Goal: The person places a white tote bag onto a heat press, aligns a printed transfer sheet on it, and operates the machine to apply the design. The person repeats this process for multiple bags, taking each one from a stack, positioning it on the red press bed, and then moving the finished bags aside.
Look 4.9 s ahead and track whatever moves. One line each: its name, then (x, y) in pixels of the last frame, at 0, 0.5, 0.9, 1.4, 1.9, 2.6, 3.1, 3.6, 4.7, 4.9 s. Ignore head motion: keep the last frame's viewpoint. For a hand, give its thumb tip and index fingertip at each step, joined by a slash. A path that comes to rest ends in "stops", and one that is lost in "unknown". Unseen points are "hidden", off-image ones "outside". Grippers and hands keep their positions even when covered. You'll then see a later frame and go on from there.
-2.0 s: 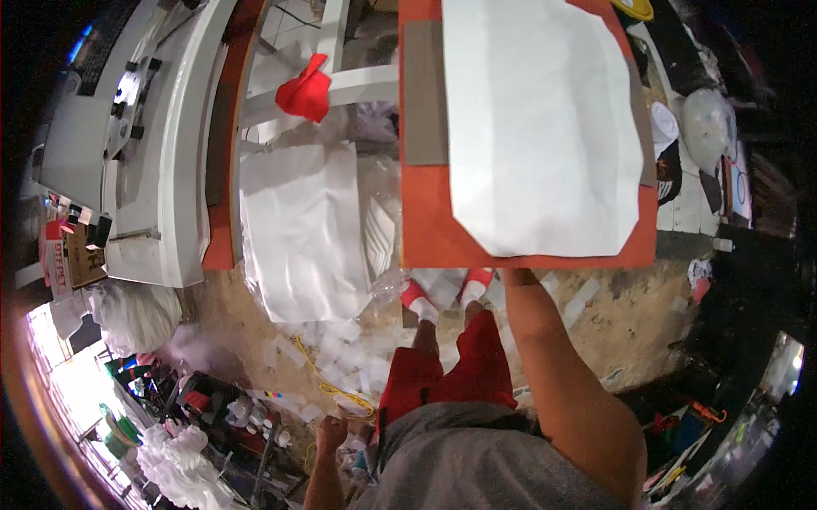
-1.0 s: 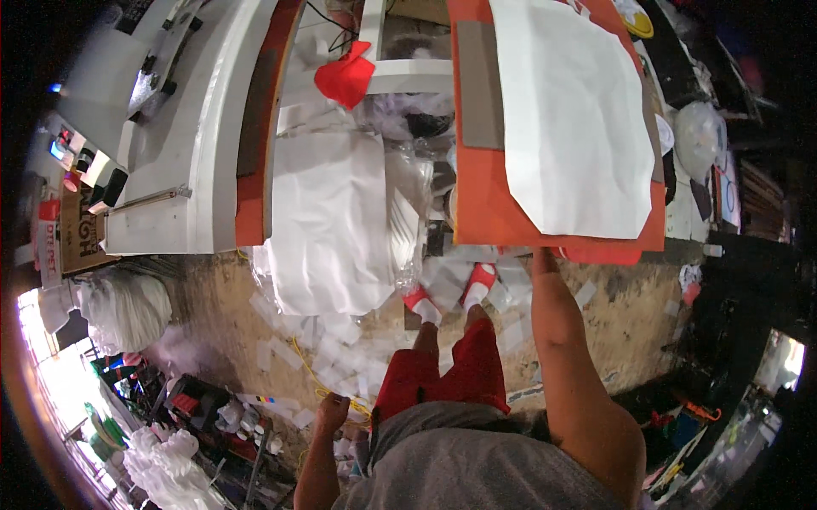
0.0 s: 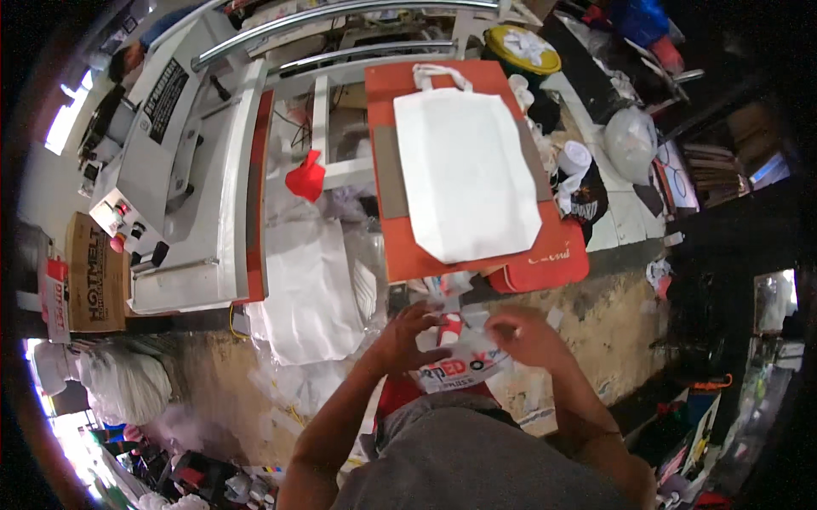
white heat press head with control panel: (179, 178) (179, 178) (179, 178) (179, 178) (179, 178) (179, 178) (174, 173) (266, 151) (465, 126) (465, 126)
printed DepED transfer sheet: (456, 361) (476, 161) (477, 145) (474, 147) (474, 150) (449, 167) (449, 167) (449, 167) hidden hidden
left hand: (442, 347)/(439, 315) (410, 169)/(399, 160) (414, 164)/(399, 149) (426, 195)/(417, 169) (425, 195)/(418, 170) (351, 383)/(341, 375) (388, 444)/(390, 447) (323, 410)/(322, 410) (297, 393)/(297, 391) (244, 373)/(249, 377)
right hand: (492, 330)/(490, 323) (515, 151)/(524, 138) (494, 189)/(499, 164) (493, 191)/(498, 167) (494, 192)/(498, 169) (329, 206)/(317, 202) (173, 258)/(167, 245) (256, 244)/(271, 223) (450, 233)/(445, 207) (286, 274)/(274, 259)

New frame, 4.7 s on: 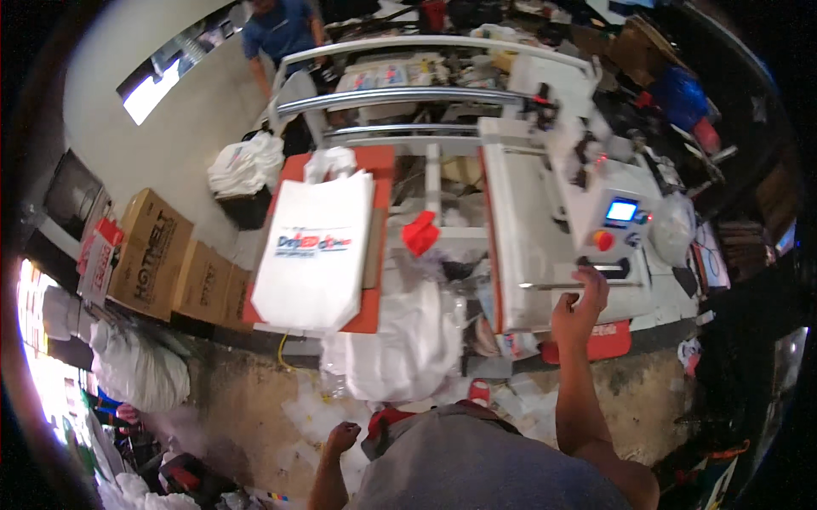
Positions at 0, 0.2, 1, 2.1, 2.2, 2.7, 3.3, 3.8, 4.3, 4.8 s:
bunch of printed white tote bags: (314, 250) (314, 250) (314, 250) (328, 246) (281, 266) (294, 423) outside hidden outside outside
left hand: (358, 429)/(356, 428) (317, 400)/(319, 404) (320, 240)/(319, 236) (289, 292)/(271, 291) (245, 313)/(230, 307) (313, 451)/(292, 442) outside unknown
right hand: (564, 294)/(567, 274) (418, 313)/(412, 297) (363, 299)/(370, 278) (453, 364)/(454, 350) (438, 386)/(438, 372) (378, 417)/(334, 393) outside unknown

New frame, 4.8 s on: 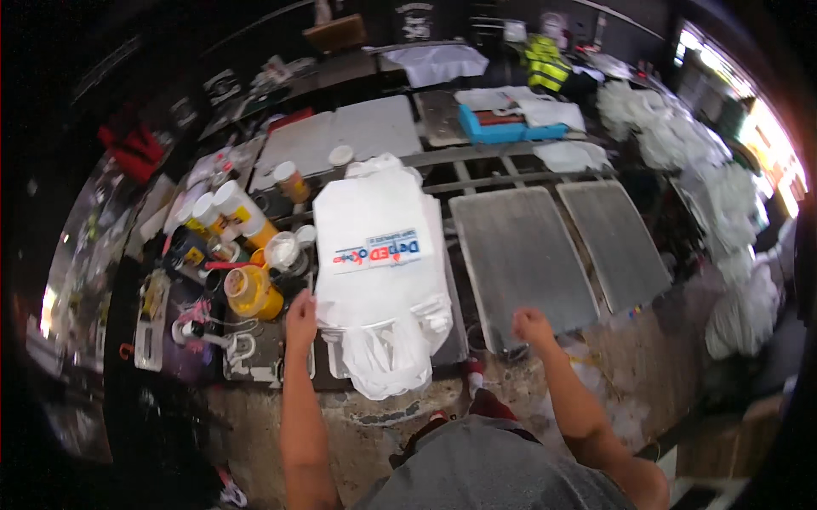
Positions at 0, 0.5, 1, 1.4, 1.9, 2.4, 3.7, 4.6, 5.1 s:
left hand: (311, 299)/(307, 293) (512, 379)/(520, 367) (538, 466)/(543, 458) (548, 462)/(544, 451) (609, 449)/(608, 442) (656, 435)/(654, 432) unknown
right hand: (516, 316)/(513, 317) (525, 507)/(524, 509) outside outside outside outside unknown

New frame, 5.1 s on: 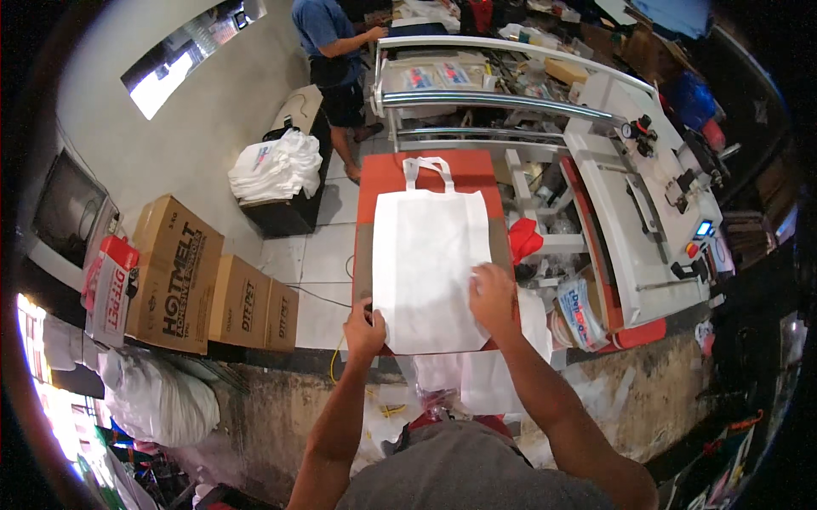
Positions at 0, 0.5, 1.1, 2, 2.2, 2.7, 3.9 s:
printed DepED transfer sheet: hidden hidden hidden (574, 320) (574, 320) (582, 319) (562, 405)
left hand: (377, 314)/(369, 302) (377, 314)/(370, 303) (368, 314)/(365, 305) (445, 480)/(440, 479) (439, 466)/(435, 463) (420, 483)/(415, 481) (545, 410)/(548, 382)
right hand: (474, 280)/(476, 269) (487, 275)/(496, 263) (493, 308)/(499, 313) (591, 348)/(598, 339) (588, 346)/(598, 337) (594, 344)/(606, 334) (579, 385)/(575, 384)

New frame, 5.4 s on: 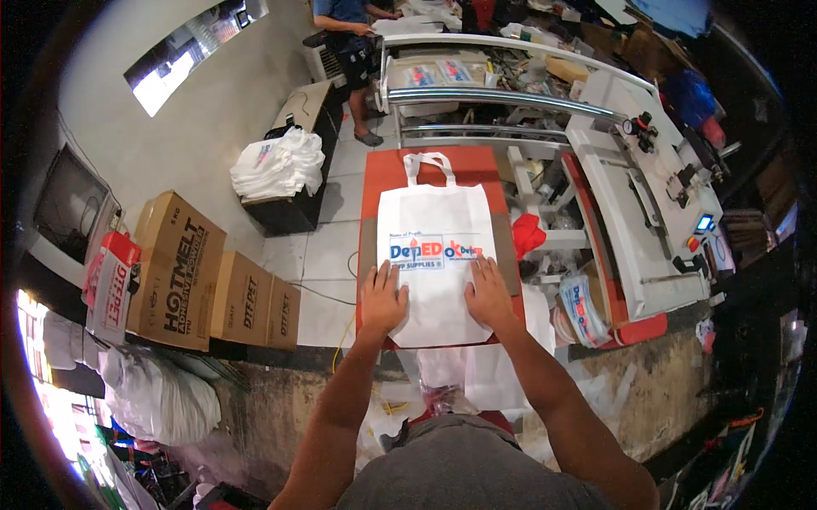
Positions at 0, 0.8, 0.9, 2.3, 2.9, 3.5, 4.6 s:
white heat press head with control panel: (642, 207) (642, 207) (642, 207) (504, 221) (420, 223) (404, 221) (404, 221)
white tote bag: (500, 363) (500, 363) (500, 363) (500, 363) (500, 363) (500, 346) (494, 340)
left hand: (405, 290)/(396, 267) (328, 317)/(320, 301) (322, 330)/(313, 316) (373, 427)/(371, 428) (380, 452)/(384, 454) (451, 503)/(448, 503) (489, 480)/(491, 480)
right hand: (471, 285)/(478, 263) (581, 294)/(587, 279) (601, 289)/(607, 277) (508, 287)/(528, 286) (469, 306)/(465, 277) (525, 363)/(545, 351) (658, 243)/(657, 240)

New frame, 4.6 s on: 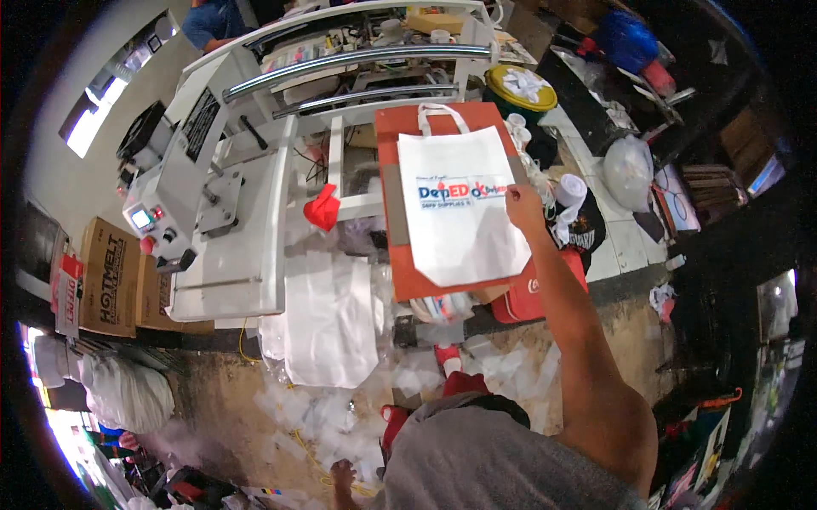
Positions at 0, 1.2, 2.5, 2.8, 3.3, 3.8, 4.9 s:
printed DepED transfer sheet: (462, 191) (412, 384) hidden hidden hidden hidden hidden
white tote bag: (329, 319) (329, 319) (320, 323) (352, 309) (419, 270) (462, 190) (460, 205)
left hand: (344, 460)/(349, 460) (373, 438)/(373, 436) (297, 346)/(293, 338) (311, 328)/(304, 325) (347, 329)/(356, 321) (336, 129)/(335, 110) (417, 225)/(412, 207)
right hand: (504, 193)/(505, 189) (386, 342)/(394, 339) (331, 271)/(338, 257) (385, 275)/(387, 254) (503, 287)/(524, 232) (565, 127)/(561, 115) (507, 210)/(507, 198)

